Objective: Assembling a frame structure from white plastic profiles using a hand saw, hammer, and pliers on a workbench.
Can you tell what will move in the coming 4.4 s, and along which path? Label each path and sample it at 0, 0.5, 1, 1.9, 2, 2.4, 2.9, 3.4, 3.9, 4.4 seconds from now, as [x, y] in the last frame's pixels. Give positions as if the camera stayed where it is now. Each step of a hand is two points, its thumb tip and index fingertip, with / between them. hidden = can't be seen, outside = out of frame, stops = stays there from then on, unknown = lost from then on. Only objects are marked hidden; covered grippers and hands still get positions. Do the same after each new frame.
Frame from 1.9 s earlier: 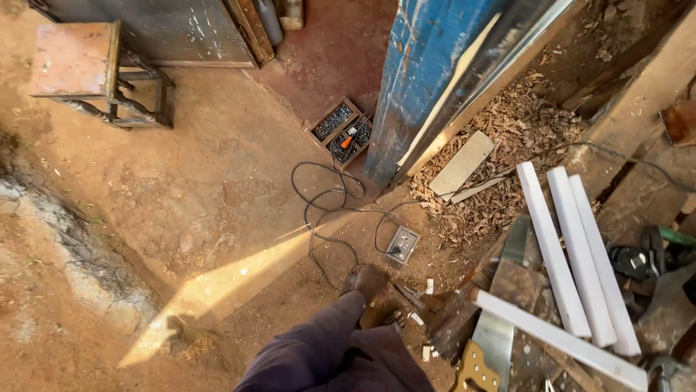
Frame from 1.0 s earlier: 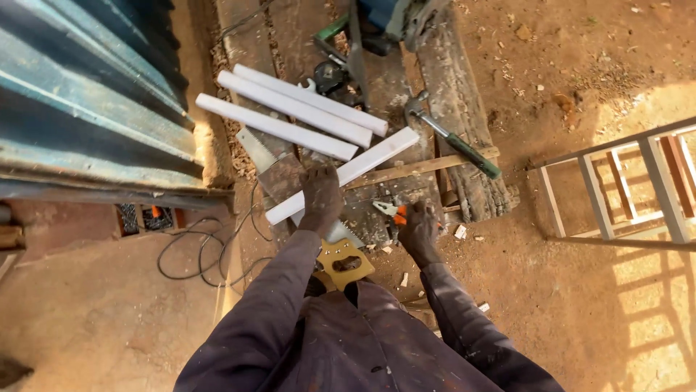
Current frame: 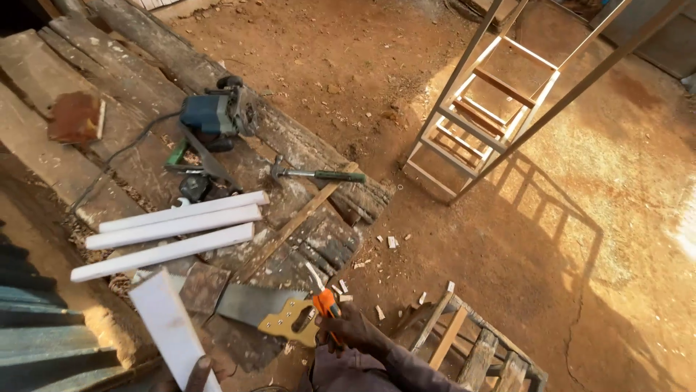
white profile strip: [183, 354] outside outside outside outside outside outside outside outside outside
orange-handled pliers: [325, 303] outside outside outside outside outside outside outside outside outside
left hand: [196, 358]/[204, 362] outside outside outside outside outside outside outside outside outside
right hand: [313, 320]/[321, 340] outside outside outside outside outside outside outside outside outside

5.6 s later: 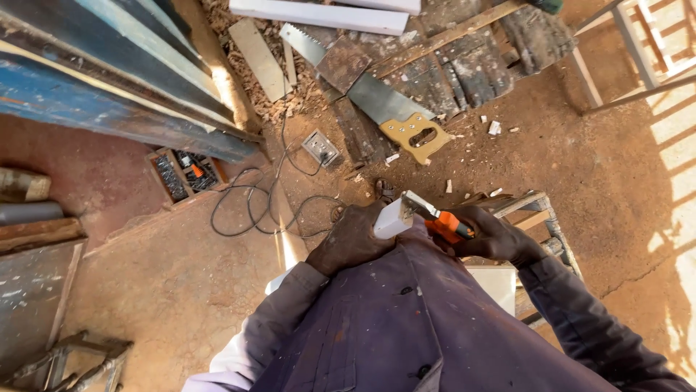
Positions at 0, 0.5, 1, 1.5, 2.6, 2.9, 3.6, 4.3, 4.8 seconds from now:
white profile strip: [383, 229] [383, 218] [385, 225] [379, 229] [372, 197] [376, 191] [402, 142] [394, 126] [395, 118]
orange-handled pliers: [442, 221] [424, 212] [432, 221] [432, 226] [444, 184] [447, 119] [436, 91] [451, 101] [433, 111]
left hand: [397, 234]/[389, 217] [400, 228]/[385, 213] [402, 229]/[386, 215] [392, 238]/[385, 221] [391, 187]/[385, 197] [405, 185]/[379, 201] [425, 128]/[404, 154] [428, 124]/[394, 138] [424, 112]/[388, 133]
right hand: [445, 252]/[444, 244] [430, 243]/[425, 190] [431, 246]/[420, 210] [437, 254]/[428, 241] [434, 213]/[434, 207] [444, 134]/[442, 130] [441, 101]/[432, 93] [447, 115]/[435, 85] [432, 128]/[427, 94]

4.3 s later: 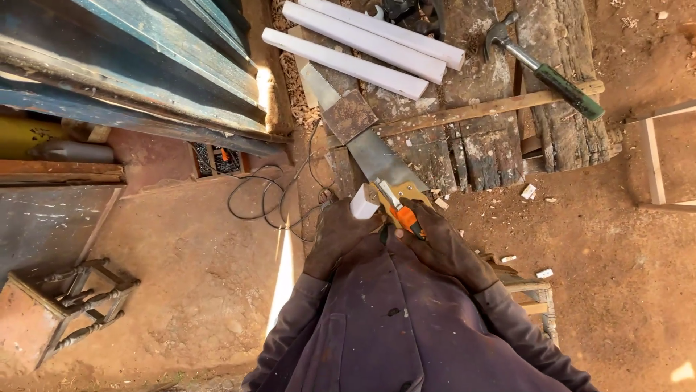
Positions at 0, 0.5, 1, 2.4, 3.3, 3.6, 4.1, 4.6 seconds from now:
white profile strip: [361, 207] [356, 207] [358, 213] [359, 226] [348, 222] [347, 223] [359, 219] [359, 223]
orange-handled pliers: [403, 215] [391, 213] [395, 217] [445, 182] [424, 169] [443, 175] [396, 223] [386, 222]
left hand: [389, 219]/[362, 216] [379, 213]/[350, 214] [374, 220]/[351, 214] [380, 239]/[365, 227] [368, 233]/[350, 221] [368, 235]/[348, 223] [380, 234]/[360, 221] [376, 236]/[355, 225]
right hand: [393, 229]/[397, 191] [382, 232]/[393, 194] [392, 233]/[394, 199] [443, 207]/[439, 200] [422, 189]/[427, 182] [437, 200]/[438, 186] [388, 246]/[391, 206] [391, 240]/[383, 199]

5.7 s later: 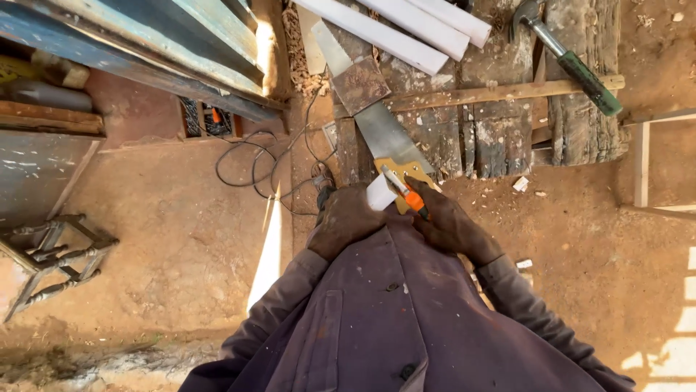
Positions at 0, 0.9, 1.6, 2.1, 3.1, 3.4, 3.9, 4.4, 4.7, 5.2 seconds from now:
white profile strip: [376, 199] [376, 207] [358, 197] [359, 203] [352, 202] [349, 202] [353, 205] [356, 207] [351, 209] [357, 207]
orange-handled pliers: [411, 197] [419, 202] [427, 146] [433, 149] [501, 137] stops
left hand: [398, 214]/[376, 197] [393, 222]/[377, 203] [373, 211]/[359, 194] [374, 216]/[357, 202] [368, 211]/[348, 200] [367, 212]/[346, 203] [368, 216]/[351, 201] [368, 218]/[354, 203] [365, 221]/[350, 208] [370, 219]/[355, 204]
right hand: [414, 215]/[402, 172] [428, 226]/[411, 214] [428, 160]/[429, 153] [438, 166]/[435, 148] [401, 132]/[399, 125] [403, 128]/[397, 127] [415, 128]/[412, 127] [413, 133]/[418, 133] [417, 130]/[422, 131] [468, 121]/[447, 125]

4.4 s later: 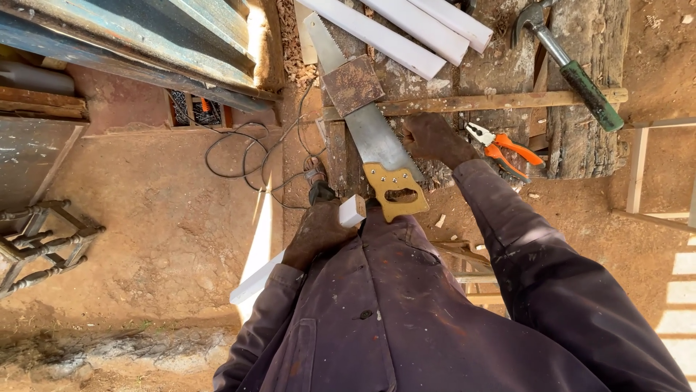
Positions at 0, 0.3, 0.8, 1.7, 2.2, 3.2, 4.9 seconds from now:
white profile strip: [346, 217] [341, 218] [348, 216] [350, 218] [344, 216] [213, 292] hidden
left hand: [357, 230]/[345, 212] [355, 232]/[340, 216] [360, 230]/[346, 212] [360, 231]/[349, 211] [357, 231]/[345, 211] [235, 242]/[230, 243] unknown
right hand: [410, 139]/[415, 140] [413, 137]/[419, 138] [467, 135]/[444, 138] [421, 133]/[423, 136] [421, 125]/[416, 127] [266, 206]/[273, 214] [172, 237]/[178, 227]

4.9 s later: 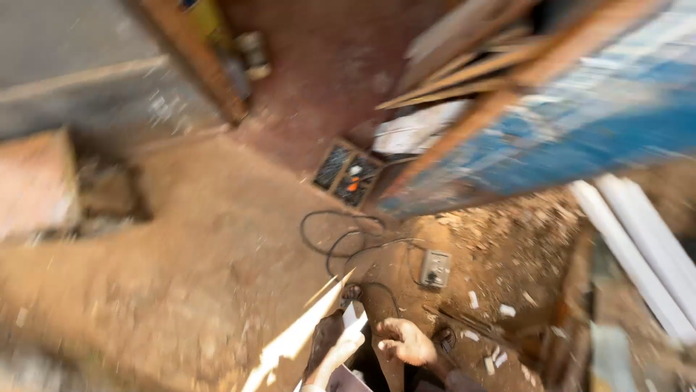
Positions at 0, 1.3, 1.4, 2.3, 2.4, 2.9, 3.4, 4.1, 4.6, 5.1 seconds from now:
white profile strip: [627, 260] [627, 260] [627, 260] [657, 268] outside outside outside outside outside outside
right hand: [380, 346]/[381, 333] outside outside outside outside outside outside outside outside outside

